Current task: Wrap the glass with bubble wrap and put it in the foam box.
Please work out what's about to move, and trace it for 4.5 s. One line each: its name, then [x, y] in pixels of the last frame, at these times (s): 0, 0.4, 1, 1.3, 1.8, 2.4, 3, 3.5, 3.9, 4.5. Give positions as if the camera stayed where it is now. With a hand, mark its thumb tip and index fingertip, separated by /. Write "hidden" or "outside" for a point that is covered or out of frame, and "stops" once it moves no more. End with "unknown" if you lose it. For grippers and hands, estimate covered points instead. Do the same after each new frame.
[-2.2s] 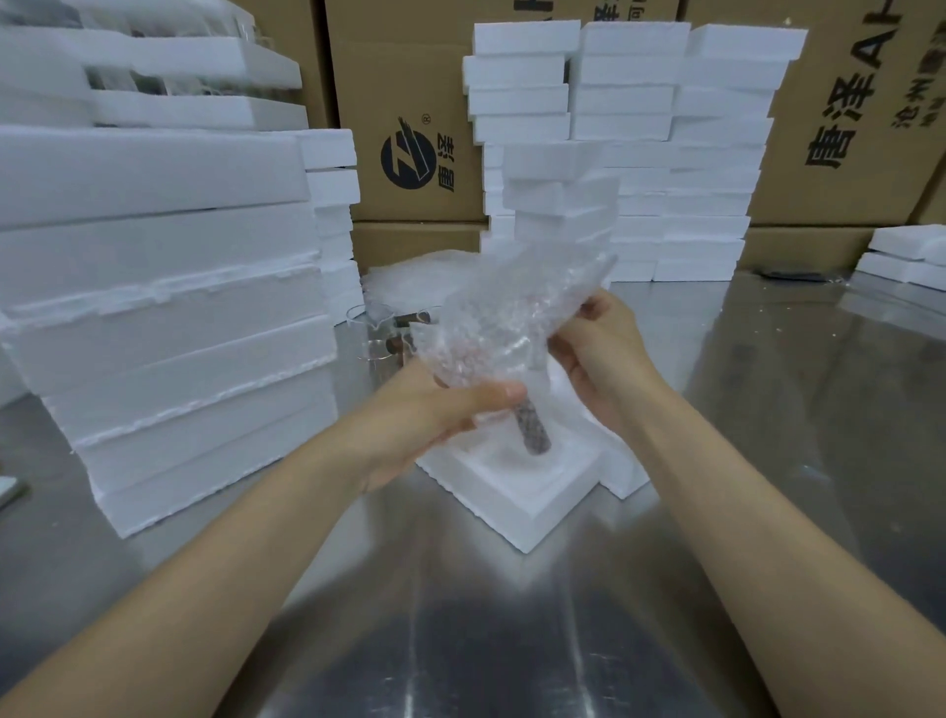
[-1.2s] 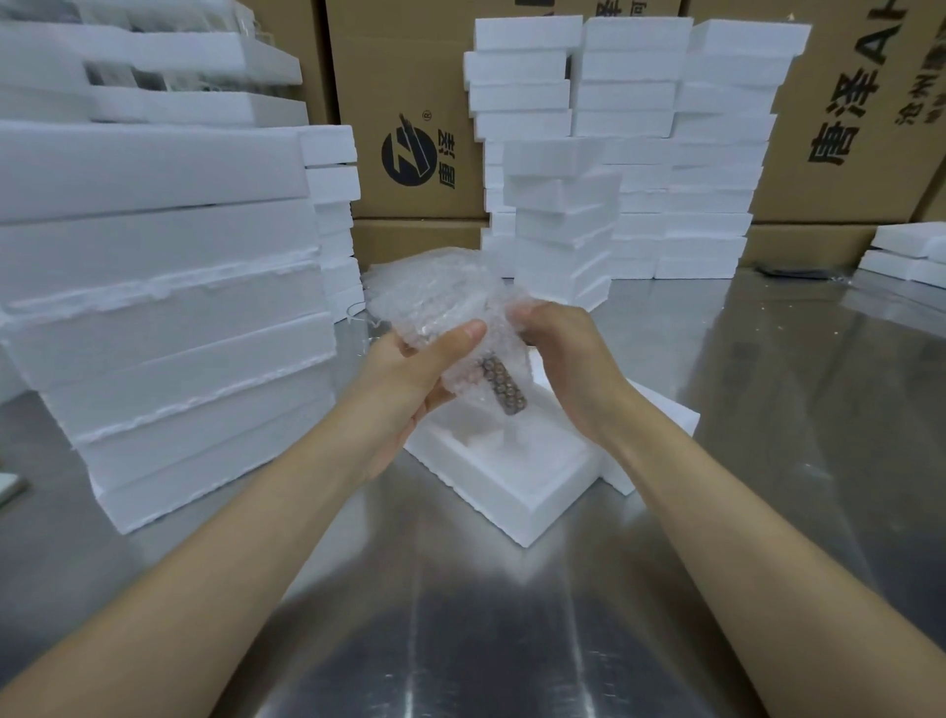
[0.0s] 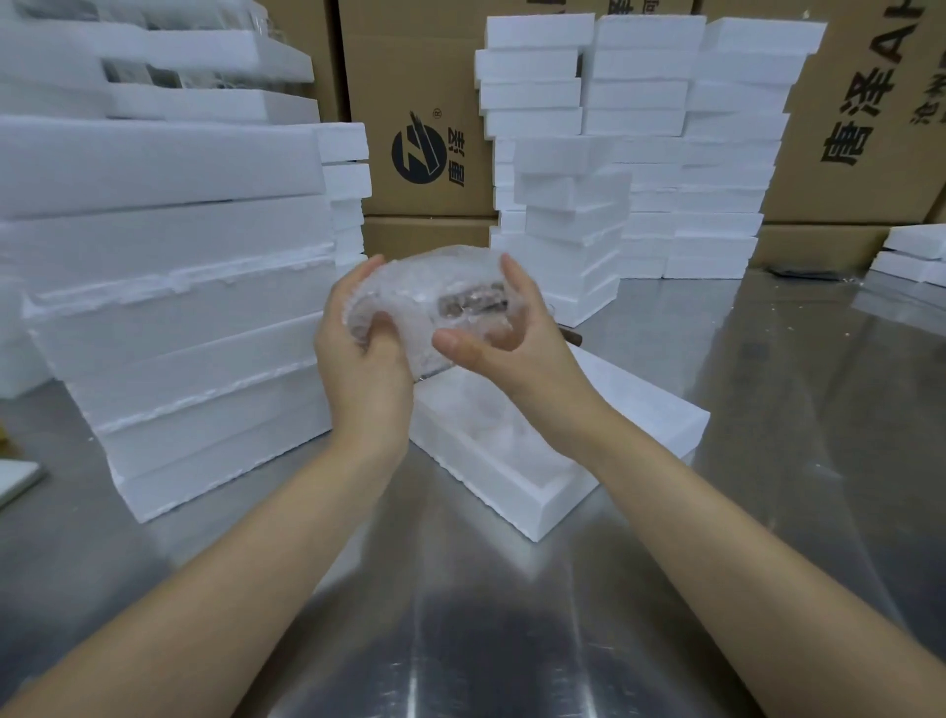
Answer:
glass cup with wooden handle: [432, 311] [498, 319] [454, 334] [455, 330] [466, 332] [432, 320] [466, 328] [462, 328] [471, 316] [427, 309]
bubble wrap bag: [426, 303] [493, 319] [454, 337] [455, 334] [469, 339] [434, 323] [462, 326] [455, 331] [464, 317] [423, 309]
left hand: [383, 317]/[391, 254] [517, 343]/[486, 349] [449, 332]/[454, 364] [465, 327]/[454, 315] [460, 337]/[452, 328] [405, 359]/[431, 344] [417, 347]/[428, 302] [414, 315]/[432, 287] [508, 326]/[458, 272] [440, 309]/[418, 310]
right hand: [429, 341]/[488, 251] [521, 313]/[506, 312] [473, 329]/[457, 325] [481, 327]/[474, 300] [492, 337]/[457, 317] [426, 363]/[437, 296] [444, 358]/[435, 353] [465, 308]/[462, 321] [500, 292]/[483, 324] [497, 391]/[521, 388]

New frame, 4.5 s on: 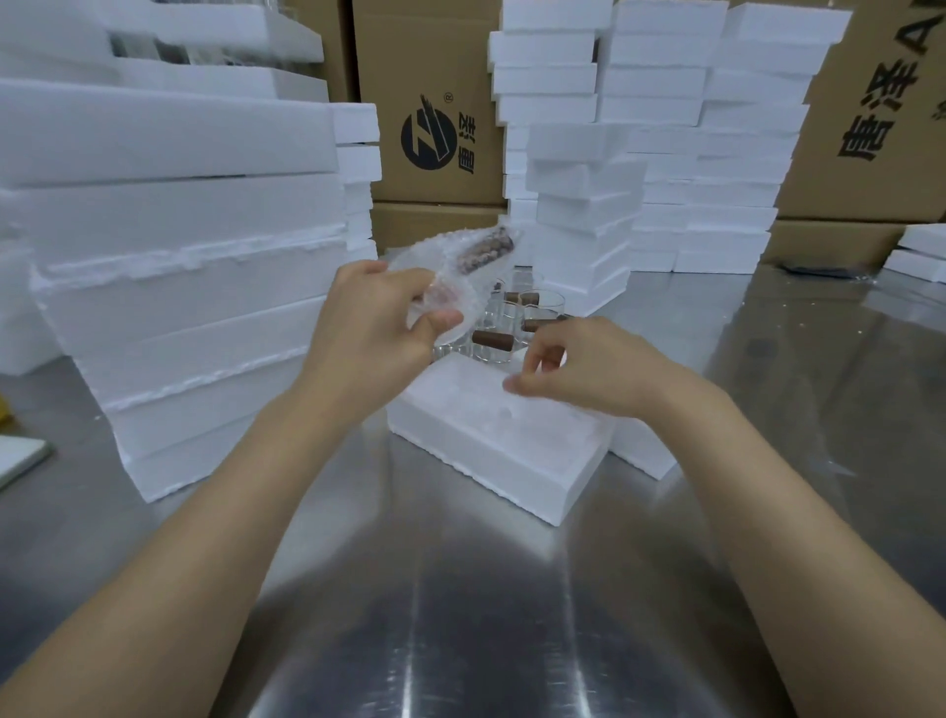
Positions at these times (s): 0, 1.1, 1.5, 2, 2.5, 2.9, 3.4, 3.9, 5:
glass cup with wooden handle: [448, 289] [484, 380] [491, 376] [500, 379] [494, 378] [494, 378] [494, 378] hidden hidden
bubble wrap bag: [443, 289] [481, 377] [489, 371] [500, 378] [487, 376] [487, 376] [487, 376] hidden hidden
white foam box half: [500, 432] [522, 426] [518, 425] [518, 425] [518, 425] [501, 423] [532, 416] [532, 416] [536, 433]
white foam box half: [643, 444] [643, 444] [643, 444] [643, 444] [643, 444] [619, 341] [591, 224] [536, 356] [539, 374]
left hand: [452, 294]/[429, 295] [504, 397]/[458, 412] [497, 367]/[482, 329] [524, 377]/[504, 321] [461, 298]/[474, 277] [406, 375]/[406, 384] [443, 276]/[428, 364] [450, 313]/[445, 322] [434, 336]/[452, 351]
right hand: [508, 379]/[532, 377] [541, 377]/[524, 368] [544, 377]/[527, 369] [541, 376]/[526, 369] [560, 326]/[554, 325] [660, 341]/[655, 330] [629, 286]/[644, 259] [568, 282]/[579, 294] [572, 375]/[546, 324]

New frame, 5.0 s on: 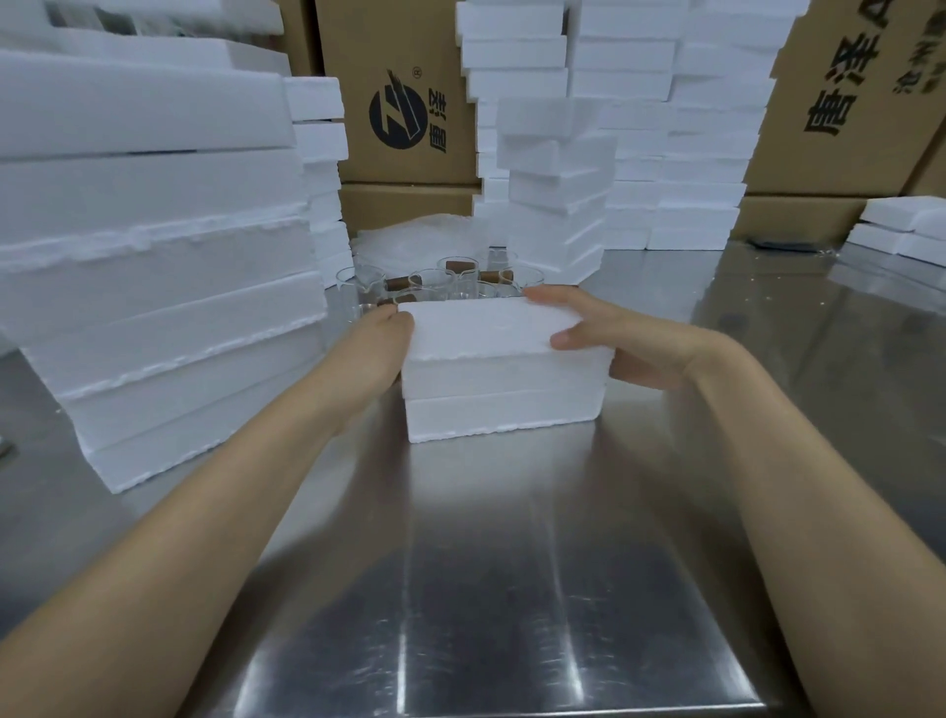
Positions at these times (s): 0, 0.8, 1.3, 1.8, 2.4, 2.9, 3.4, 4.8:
white foam box half: [506, 407] [661, 345] [652, 319] [656, 305] stops
white foam box half: [506, 348] [667, 307] [661, 279] [657, 269] stops
white foam box half: [550, 117] [550, 117] [550, 117] [550, 117] [498, 174] [509, 466] [505, 448] [473, 443]
white foam box half: [556, 154] [556, 154] [556, 154] [556, 154] [556, 154] [556, 154] [539, 151] [576, 399]
left hand: [404, 316]/[424, 331] [455, 333]/[460, 325] [450, 348]/[477, 357] [443, 350]/[468, 358] [430, 333]/[457, 335] [442, 365]/[481, 329] [442, 369]/[485, 344] [502, 340]/[514, 364]
right hand: [543, 350]/[517, 301] [696, 361]/[720, 285] [637, 335]/[681, 266] [568, 170]/[566, 90] [497, 213]/[519, 142] [525, 275]/[501, 244] [547, 183]/[565, 137] [540, 251]/[548, 249]

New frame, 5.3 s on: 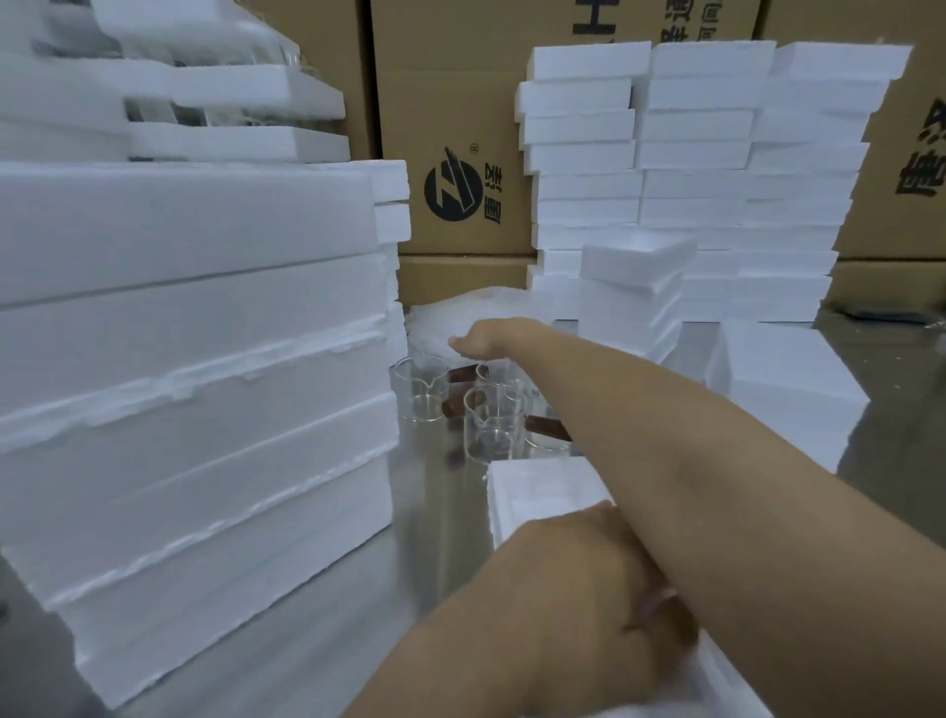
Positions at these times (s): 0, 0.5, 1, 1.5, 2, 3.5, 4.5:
bubble wrap bag: [466, 315] [493, 353] [539, 415] [502, 372] [530, 397] [530, 393] [521, 402]
bubble wrap bag: hidden hidden [608, 462] [937, 429] outside stops
glass cup with wooden handle: [619, 385] [619, 385] [619, 385] [619, 385] hidden [615, 379] [638, 335]

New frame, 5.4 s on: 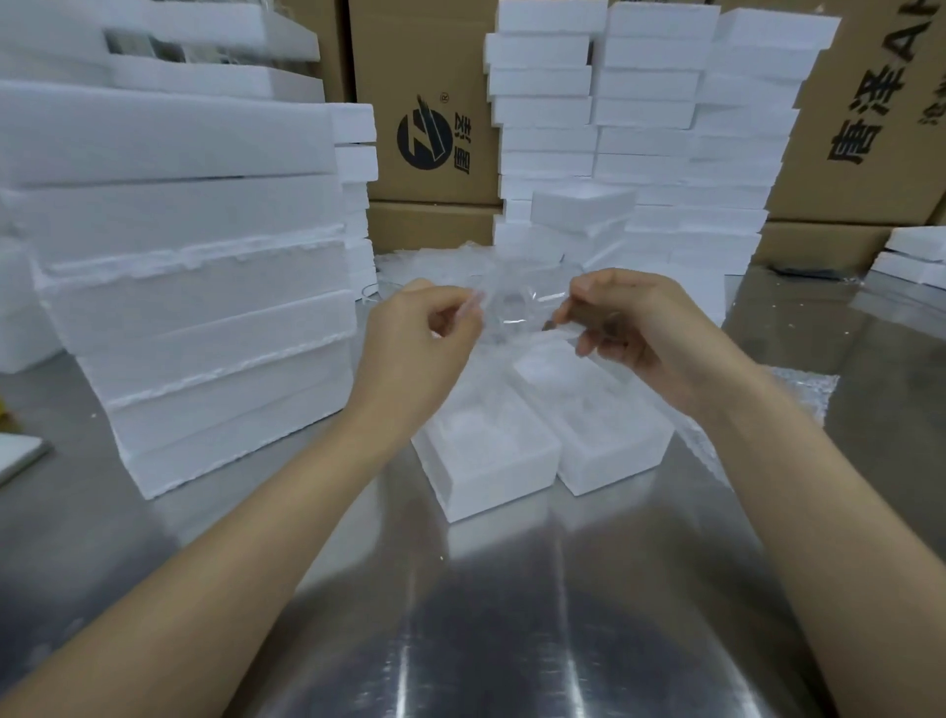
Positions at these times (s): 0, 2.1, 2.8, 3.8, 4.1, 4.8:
bubble wrap bag: [473, 303] [549, 355] [520, 322] [529, 295] [549, 294] [529, 295]
glass cup with wooden handle: [529, 303] hidden [470, 300] [509, 329] [535, 344] [523, 330]
left hand: [472, 304]/[477, 323] [451, 235]/[465, 232] [459, 262]/[437, 269] [520, 302]/[493, 292] [532, 298]/[512, 300] [521, 297]/[513, 312]

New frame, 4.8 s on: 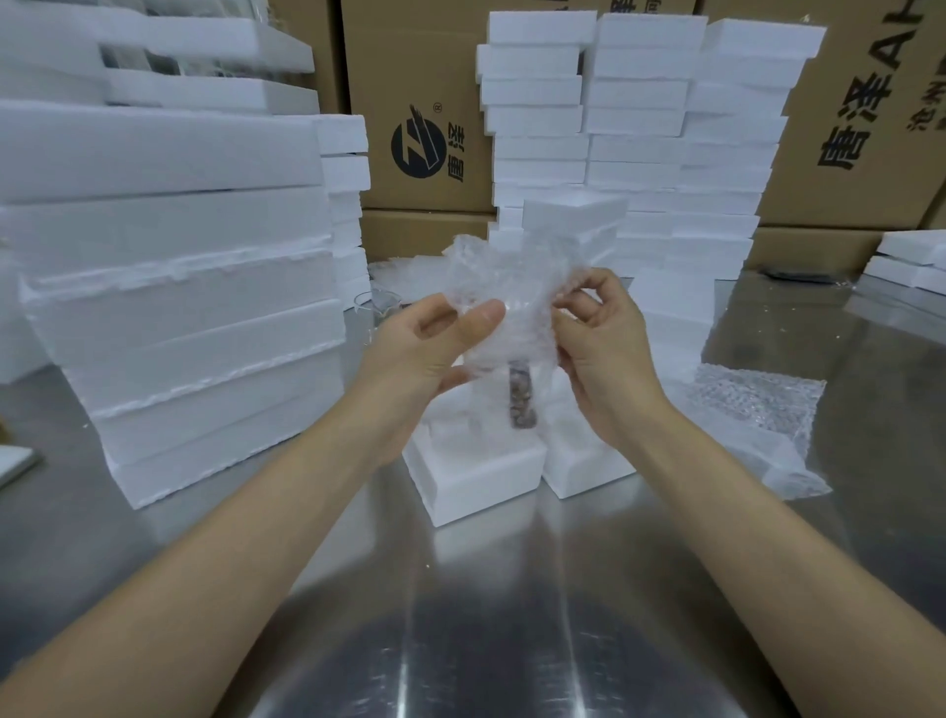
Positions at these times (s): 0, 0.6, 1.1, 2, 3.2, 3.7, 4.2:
bubble wrap bag: [514, 303] [506, 307] [524, 316] [522, 321] [489, 344] [471, 322] [494, 318]
glass cup with wooden handle: [510, 338] [509, 336] [518, 320] [526, 317] [489, 336] [468, 319] [490, 315]
left hand: [504, 306]/[498, 320] [497, 294]/[505, 298] [531, 335]/[500, 260] [515, 346]/[470, 285] [481, 338]/[481, 340] [441, 344]/[434, 373] [513, 343]/[497, 363]
right hand: [529, 315]/[557, 283] [515, 307]/[508, 283] [530, 313]/[524, 292] [542, 331]/[520, 339] [499, 312]/[507, 303] [467, 340]/[481, 299] [534, 321]/[508, 290]

